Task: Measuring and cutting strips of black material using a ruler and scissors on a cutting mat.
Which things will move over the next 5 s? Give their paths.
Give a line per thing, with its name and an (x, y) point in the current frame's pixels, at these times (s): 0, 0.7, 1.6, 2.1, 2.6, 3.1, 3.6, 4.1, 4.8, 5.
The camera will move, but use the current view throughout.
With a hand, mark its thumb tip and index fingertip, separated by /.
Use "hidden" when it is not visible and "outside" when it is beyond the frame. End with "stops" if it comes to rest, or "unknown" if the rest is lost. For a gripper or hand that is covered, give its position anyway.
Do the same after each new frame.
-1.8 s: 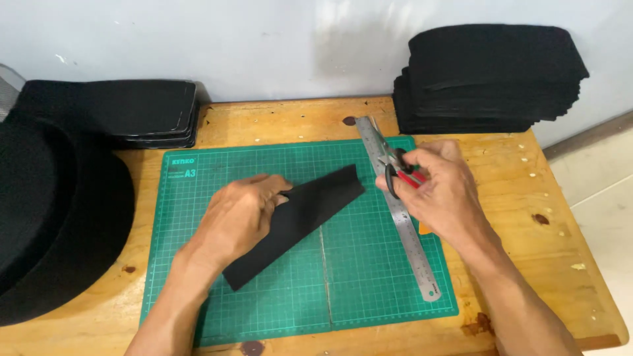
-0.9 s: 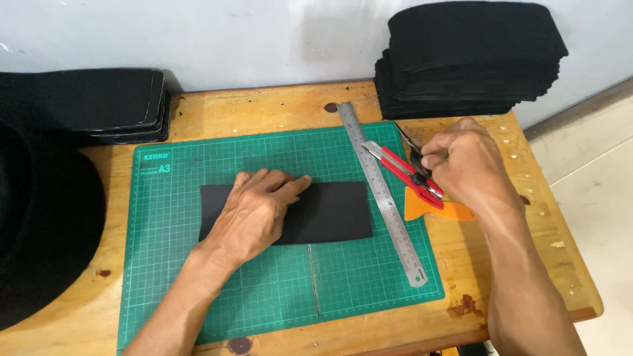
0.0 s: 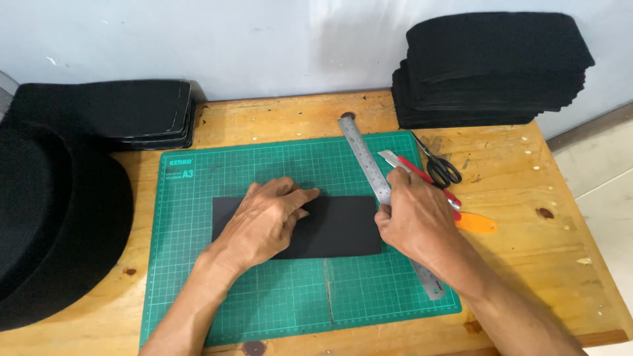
black fabric strip: (299, 227) (299, 227) (299, 227) (289, 229) (291, 232) (310, 220) stops
steel ruler: (388, 201) (396, 188) (366, 166) (273, 177) (274, 191) (293, 196) (296, 194) (298, 190) stops
left hand: (301, 212)/(316, 200) (307, 214)/(309, 187) (322, 218)/(329, 203) (231, 195)/(237, 203) (231, 207)/(236, 212) (243, 211)/(251, 198) (247, 207)/(254, 201) (249, 192)/(256, 190) (228, 189)/(244, 179) (228, 188)/(242, 178)
right hand: (384, 210)/(394, 185) (407, 181)/(397, 169) (354, 206)/(363, 169) (369, 206)/(372, 186) (367, 219)/(369, 208) (386, 180)/(382, 165) (382, 183)/(380, 157) (380, 185)/(378, 158) (379, 186)/(370, 167) (381, 186)/(371, 167)

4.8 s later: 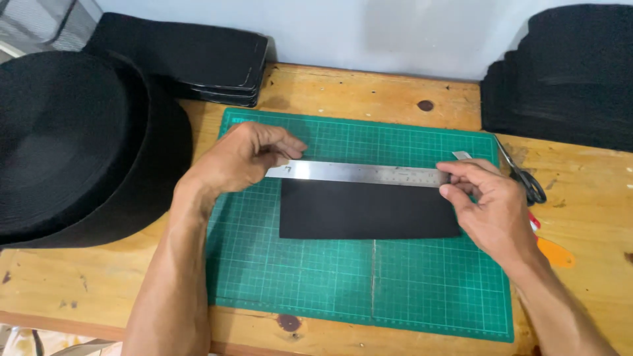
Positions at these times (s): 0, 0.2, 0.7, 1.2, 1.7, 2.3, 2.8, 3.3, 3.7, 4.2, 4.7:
left hand: (287, 159)/(304, 152) (287, 158)/(303, 150) (271, 157)/(304, 150) (268, 157)/(302, 151) (270, 159)/(302, 151) (277, 158)/(301, 150) (286, 162)/(298, 153) (286, 159)/(298, 152) (289, 158)/(301, 150) (285, 156)/(302, 148) (272, 156)/(302, 147)
right hand: (444, 187)/(439, 165) (447, 189)/(440, 166) (449, 188)/(449, 165) (447, 187)/(450, 168) (450, 189)/(452, 166) (449, 187)/(452, 162) (450, 193)/(449, 159) (448, 191)/(443, 159) (451, 191)/(443, 159) (452, 191)/(448, 158) (454, 190)/(450, 157)

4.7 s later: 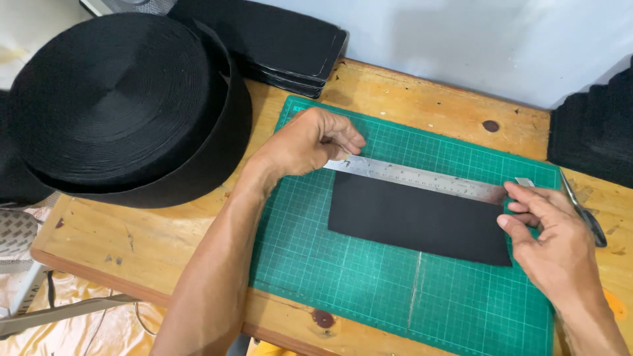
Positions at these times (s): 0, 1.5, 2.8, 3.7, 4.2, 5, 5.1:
steel ruler: (408, 176) (396, 175) (397, 229) (395, 232) (394, 233) (387, 235) (386, 235)
left hand: (329, 152)/(361, 149) (337, 160)/(358, 146) (323, 211)/(355, 210) (328, 222)/(359, 217) stops
right hand: (507, 219)/(509, 184) (509, 215)/(508, 186) (496, 239)/(495, 247) (493, 244)/(495, 251) (494, 245)/(496, 252) (490, 251)/(498, 260) (490, 249)/(496, 259)

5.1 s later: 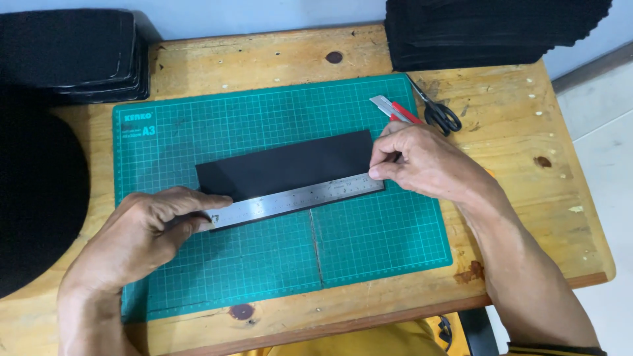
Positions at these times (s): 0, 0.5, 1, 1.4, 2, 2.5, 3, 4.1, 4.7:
black fabric strip: (291, 179) (291, 179) (291, 179) (291, 179) (291, 179) (287, 190) (267, 166) (297, 193) (299, 179)
black-handled scissors: (433, 107) (433, 107) (433, 107) (433, 107) (433, 107) (433, 107) (429, 104) (365, 111) (373, 121)
steel ruler: (283, 203) (271, 188) (262, 101) (256, 87) (378, 130) (406, 158) (355, 131) stops
left hand: (204, 223)/(231, 202) (196, 207)/(210, 191) (213, 127)/(225, 108) (210, 119)/(217, 94) (345, 193)/(343, 166) (309, 186)/(306, 168) (291, 150)/(295, 111) (331, 134)/(319, 128) (321, 118)/(309, 110)
right hand: (372, 174)/(378, 181) (368, 159)/(376, 172) (359, 175)/(368, 139) (353, 167)/(358, 125) (367, 131)/(359, 128) (395, 151)/(383, 155) (442, 118)/(446, 122) (358, 152)/(384, 108) (362, 142)/(361, 140)

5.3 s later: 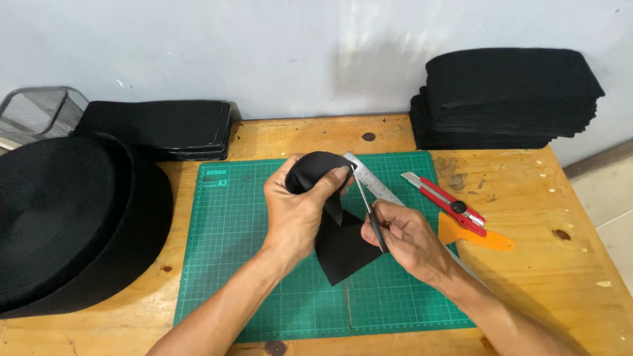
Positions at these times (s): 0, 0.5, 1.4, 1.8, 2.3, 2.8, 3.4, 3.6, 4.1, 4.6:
black fabric strip: (334, 220) (339, 221) (333, 227) (329, 226) (340, 229) (353, 243) (353, 245) (355, 250) stops
left hand: (347, 171)/(335, 166) (351, 174)/(340, 169) (352, 173)/(339, 168) (347, 177)/(325, 180) (356, 175)/(336, 177) (366, 186)/(350, 188) (365, 186)/(346, 188) (364, 184)/(344, 192) stops
right hand: (360, 227)/(376, 243) (356, 227)/(374, 243) (362, 227)/(378, 241) (358, 233)/(374, 245) (356, 235)/(367, 249) (355, 234)/(364, 243) (365, 237)/(344, 218) (368, 235)/(353, 233) (367, 235)/(343, 215) (364, 234)/(349, 227)

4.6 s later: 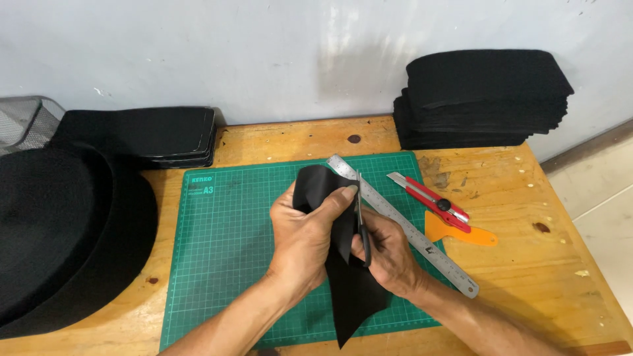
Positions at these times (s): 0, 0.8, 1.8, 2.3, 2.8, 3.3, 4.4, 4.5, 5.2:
black fabric strip: (343, 252) (335, 248) (318, 240) (311, 240) (307, 242) (303, 240) (295, 239) (295, 240) (311, 231)
black-handled scissors: (362, 222) (364, 220) (361, 217) (360, 218) (361, 220) (359, 222) (357, 225) (356, 225) (399, 179)
left hand: (351, 189)/(328, 198) (351, 184)/(338, 187) (345, 192)/(332, 189) (339, 191)/(322, 190) (342, 194)/(322, 198) (338, 193)/(320, 196) (332, 193)/(315, 192) (332, 192)/(315, 194) (343, 180)/(328, 183)
right hand: (351, 236)/(336, 229) (350, 235)/(356, 250) (351, 240)/(356, 253) (351, 242)/(357, 254) (354, 244)/(356, 255) (352, 245)/(358, 257) (349, 245)/(360, 261) (347, 247)/(360, 260) (386, 193)/(367, 197)

